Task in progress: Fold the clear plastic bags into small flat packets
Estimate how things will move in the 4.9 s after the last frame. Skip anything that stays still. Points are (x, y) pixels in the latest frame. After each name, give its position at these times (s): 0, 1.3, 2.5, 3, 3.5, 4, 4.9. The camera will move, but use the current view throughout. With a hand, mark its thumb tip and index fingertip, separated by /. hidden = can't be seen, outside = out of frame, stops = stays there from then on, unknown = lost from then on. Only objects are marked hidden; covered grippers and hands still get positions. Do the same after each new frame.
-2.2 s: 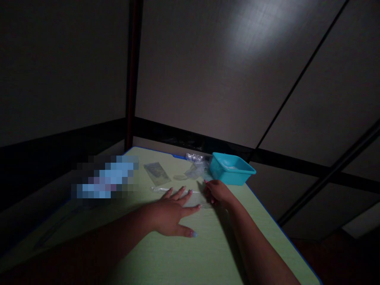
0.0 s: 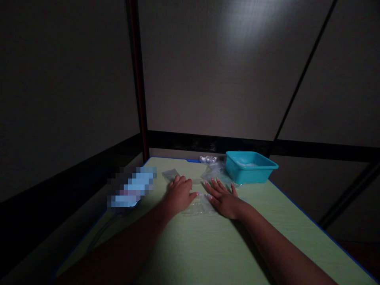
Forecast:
clear plastic bag: (201, 203) (215, 201) (216, 195) stops
left hand: (198, 194)/(191, 190) (211, 219)/(218, 210) (211, 221)/(217, 205) (212, 223)/(218, 206) (212, 225)/(218, 205) (214, 225)/(218, 204) (208, 210)/(213, 202)
right hand: (209, 197)/(206, 183) (233, 193)/(235, 193) (228, 177)/(234, 182) (226, 174)/(229, 180) (226, 174)/(229, 180) (227, 173)/(230, 179) (230, 173)/(232, 179)

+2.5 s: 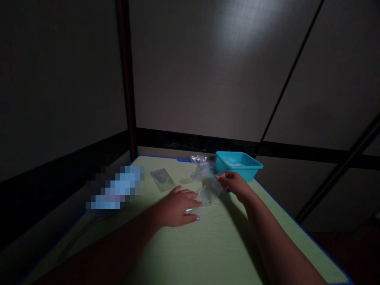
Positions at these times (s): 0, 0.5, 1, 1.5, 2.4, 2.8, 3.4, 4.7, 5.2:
clear plastic bag: (204, 195) (203, 192) (202, 192) (202, 192) (204, 193) (199, 197) (190, 203) stops
left hand: (198, 220)/(205, 205) (199, 222)/(206, 205) (199, 224)/(205, 204) (200, 224)/(206, 204) (195, 210)/(201, 202) (186, 183)/(190, 181) (178, 170)/(183, 176) (196, 206)/(198, 190) (189, 212)/(193, 198)
right hand: (217, 177)/(222, 182) (214, 174)/(217, 180) (214, 174)/(217, 179) (215, 172)/(218, 179) (219, 172)/(220, 179) (221, 170)/(221, 169) (199, 199)/(199, 199) (200, 215)/(189, 211) (201, 200)/(193, 199)

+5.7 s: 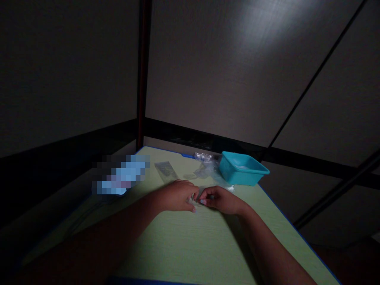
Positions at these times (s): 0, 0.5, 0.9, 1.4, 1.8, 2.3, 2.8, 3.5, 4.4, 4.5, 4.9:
clear plastic bag: (198, 200) (198, 200) (197, 200) (196, 198) (195, 198) (195, 198) (194, 198) (208, 197) stops
left hand: (194, 212)/(195, 202) (194, 198)/(192, 202) (195, 202)/(190, 200) (194, 209)/(197, 184) (195, 209)/(197, 182) (197, 209)/(196, 179) (192, 212)/(194, 178) (200, 223)/(208, 198) (193, 203)/(207, 199) stops
right hand: (202, 203)/(201, 205) (200, 210)/(201, 205) (202, 205)/(202, 205) (201, 204)/(201, 202) (197, 204)/(198, 181) (197, 204)/(197, 182) (195, 205)/(196, 183) (232, 184)/(235, 187) (226, 184)/(230, 185) (226, 183)/(230, 183) (227, 183)/(231, 187)

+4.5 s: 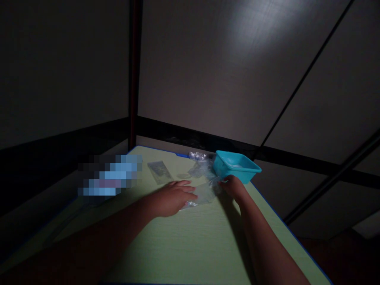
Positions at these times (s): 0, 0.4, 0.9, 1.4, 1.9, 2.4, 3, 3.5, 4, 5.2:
clear plastic bag: (202, 194) (202, 193) (203, 190) (198, 187) (197, 190) (196, 190) (195, 192) (183, 198) (190, 194) (196, 191)
left hand: (186, 203)/(199, 199) (186, 203)/(198, 200) (185, 204)/(198, 201) (180, 204)/(200, 202) (182, 206)/(201, 201) (179, 206)/(201, 201) (178, 206)/(202, 202) (185, 204)/(192, 192) (185, 204)/(196, 196) (187, 201)/(192, 209)
right hand: (220, 182)/(223, 181) (221, 182)/(224, 186) (219, 172)/(223, 175) (212, 173)/(213, 176) (210, 175)/(210, 176) (203, 189)/(195, 178) (206, 176)/(191, 180) (204, 181)/(195, 174) (202, 178)/(204, 180) (204, 179)/(207, 180)

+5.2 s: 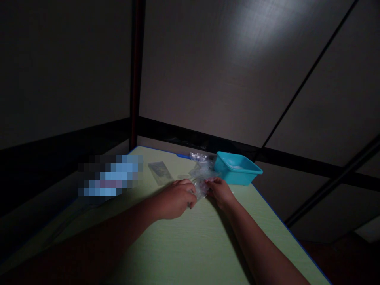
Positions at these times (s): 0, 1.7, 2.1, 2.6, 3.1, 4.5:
clear plastic bag: (197, 192) (193, 191) (188, 191) (187, 196) (184, 197) (179, 201)
left hand: (188, 203)/(193, 210) (188, 204)/(194, 189) (188, 205)/(195, 189) (184, 204)/(191, 184) (181, 203)/(187, 181) (180, 165)/(183, 162)
right hand: (204, 180)/(208, 182) (199, 181)/(198, 177) (194, 194)/(195, 192) (193, 199)/(193, 196) (199, 184)/(193, 176) (185, 200)/(181, 184)

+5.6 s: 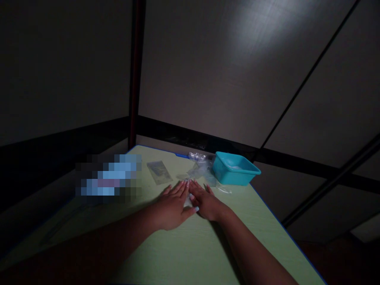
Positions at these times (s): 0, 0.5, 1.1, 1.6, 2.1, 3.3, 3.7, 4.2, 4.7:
left hand: (197, 207)/(192, 186) (197, 203)/(195, 181) (192, 217)/(197, 203) (190, 184)/(189, 187) (186, 199)/(183, 194) (184, 192)/(180, 195) (190, 196)/(187, 194) (193, 209)/(196, 188) (189, 203)/(195, 191)
right hand: (192, 198)/(187, 183) (193, 197)/(190, 179) (197, 195)/(190, 179) (194, 196)/(192, 178) (195, 200)/(190, 191) (197, 196)/(193, 184) (214, 175)/(207, 168) (210, 174)/(199, 177) (208, 176)/(197, 180)

